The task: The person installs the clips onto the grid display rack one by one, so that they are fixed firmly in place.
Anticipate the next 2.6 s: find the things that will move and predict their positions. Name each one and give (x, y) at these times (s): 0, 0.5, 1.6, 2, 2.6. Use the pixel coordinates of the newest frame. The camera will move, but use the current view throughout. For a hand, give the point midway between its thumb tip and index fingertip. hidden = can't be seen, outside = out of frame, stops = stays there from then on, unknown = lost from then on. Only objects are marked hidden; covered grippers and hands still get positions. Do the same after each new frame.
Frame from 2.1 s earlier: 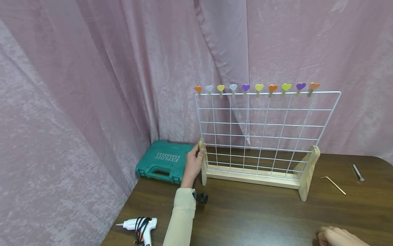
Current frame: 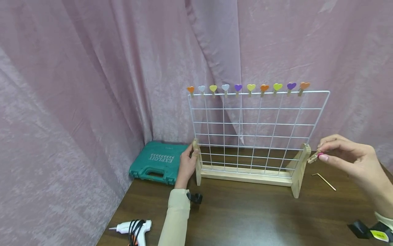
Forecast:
wooden clip with pink heart: (315, 157) (327, 120) (322, 85) (318, 85) (317, 89)
right hand: (317, 156) (327, 117) (322, 82) (318, 82) (317, 87)

